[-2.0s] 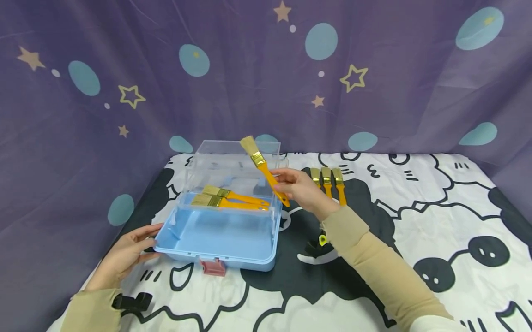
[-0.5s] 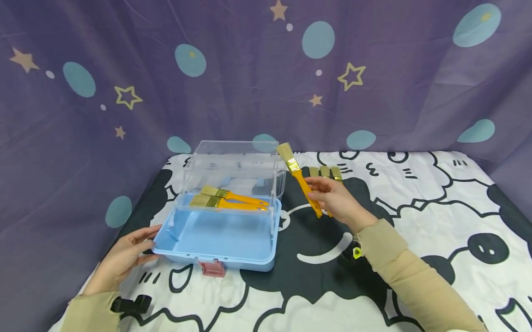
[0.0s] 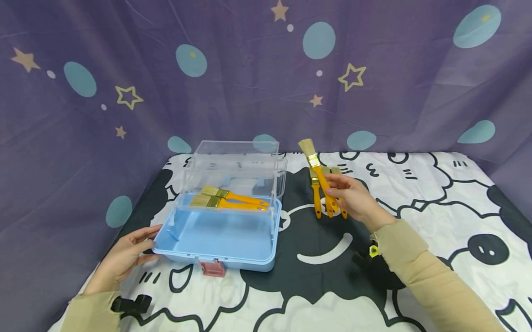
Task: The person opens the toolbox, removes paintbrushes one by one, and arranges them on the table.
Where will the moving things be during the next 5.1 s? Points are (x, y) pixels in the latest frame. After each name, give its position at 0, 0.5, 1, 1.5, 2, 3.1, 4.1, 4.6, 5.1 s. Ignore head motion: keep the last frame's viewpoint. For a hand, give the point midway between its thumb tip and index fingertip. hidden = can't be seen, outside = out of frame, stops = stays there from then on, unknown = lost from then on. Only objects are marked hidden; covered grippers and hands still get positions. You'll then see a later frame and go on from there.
paintbrush with orange handle: (318, 172) (338, 172) (357, 173) (360, 180) (360, 183) (354, 190) stops
right hand: (318, 182) (333, 178) (352, 176) (354, 183) (356, 187) (351, 194) (350, 197) (352, 193) (354, 187)

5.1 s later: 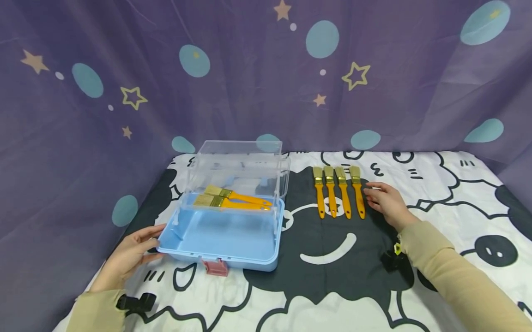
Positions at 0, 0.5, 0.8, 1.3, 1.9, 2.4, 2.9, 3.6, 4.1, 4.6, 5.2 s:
right hand: (357, 187) (360, 188) (362, 187) (355, 180) (331, 165) (308, 154) (288, 145) (256, 157) (243, 178) (235, 190) (235, 195)

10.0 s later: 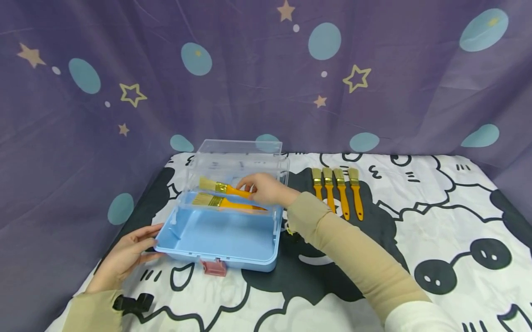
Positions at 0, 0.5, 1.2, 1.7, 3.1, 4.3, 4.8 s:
paintbrush with orange handle: (233, 191) (233, 185) (232, 184) (237, 183) (272, 186) (315, 186) (340, 179)
right hand: (236, 194) (238, 190) (235, 190) (240, 190) (275, 196) (316, 194) (338, 186)

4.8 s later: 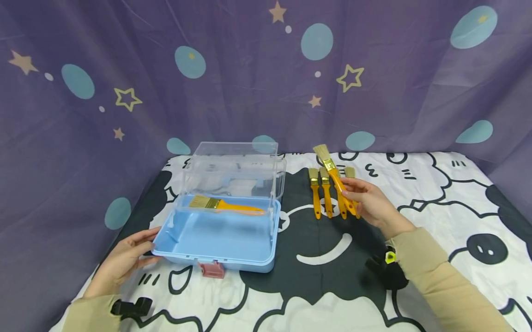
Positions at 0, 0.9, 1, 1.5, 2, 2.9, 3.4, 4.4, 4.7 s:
paintbrush with orange handle: (336, 178) (365, 169) (367, 169) (378, 175) (377, 182) (370, 189) stops
right hand: (333, 185) (362, 175) (364, 174) (371, 177) (374, 185) (366, 191) (365, 194) stops

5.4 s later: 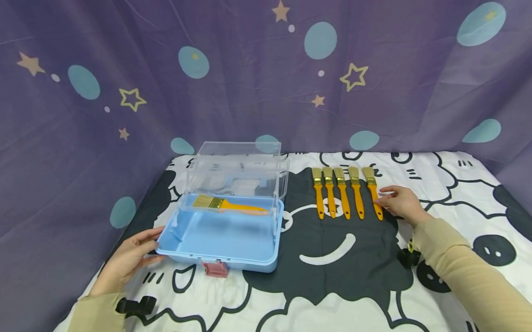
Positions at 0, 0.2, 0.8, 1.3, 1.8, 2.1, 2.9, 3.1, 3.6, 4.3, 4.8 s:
right hand: (370, 196) (371, 196) (368, 193) (362, 194) (350, 197) (342, 196) (321, 179) (314, 175) (299, 170) (270, 166) (251, 170)

